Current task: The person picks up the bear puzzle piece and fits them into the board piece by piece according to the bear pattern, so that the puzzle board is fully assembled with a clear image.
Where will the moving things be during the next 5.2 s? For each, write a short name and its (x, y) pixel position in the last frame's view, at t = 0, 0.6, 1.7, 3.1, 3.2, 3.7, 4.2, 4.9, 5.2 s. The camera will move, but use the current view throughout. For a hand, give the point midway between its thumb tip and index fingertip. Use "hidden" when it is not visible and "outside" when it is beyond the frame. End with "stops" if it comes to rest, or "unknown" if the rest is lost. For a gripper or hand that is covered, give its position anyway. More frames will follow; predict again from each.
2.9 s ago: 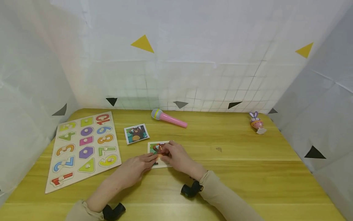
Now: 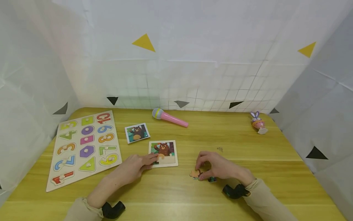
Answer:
orange and brown bear belly puzzle piece: (196, 174) (195, 174) (188, 160) (163, 158) stops
right hand: (201, 176) (200, 175) (192, 160) (169, 159) stops

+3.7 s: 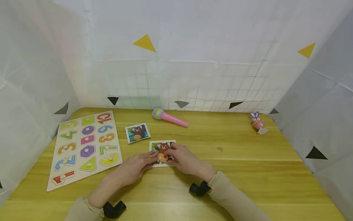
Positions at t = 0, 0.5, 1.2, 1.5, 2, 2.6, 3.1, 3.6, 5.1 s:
right hand: (169, 161) (168, 160) (169, 160) (170, 160) (170, 160) (185, 159) (203, 159) (213, 165) (213, 171)

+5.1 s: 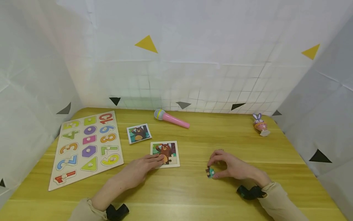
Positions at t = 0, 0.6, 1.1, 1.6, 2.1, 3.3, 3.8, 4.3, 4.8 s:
teal and brown corner puzzle piece: (210, 172) (201, 168) (188, 164) (176, 159) stops
left hand: (161, 164) (161, 164) (162, 164) (162, 164) (163, 164) (165, 166) (168, 167) stops
right hand: (214, 173) (205, 168) (191, 164) (181, 159) (177, 159) stops

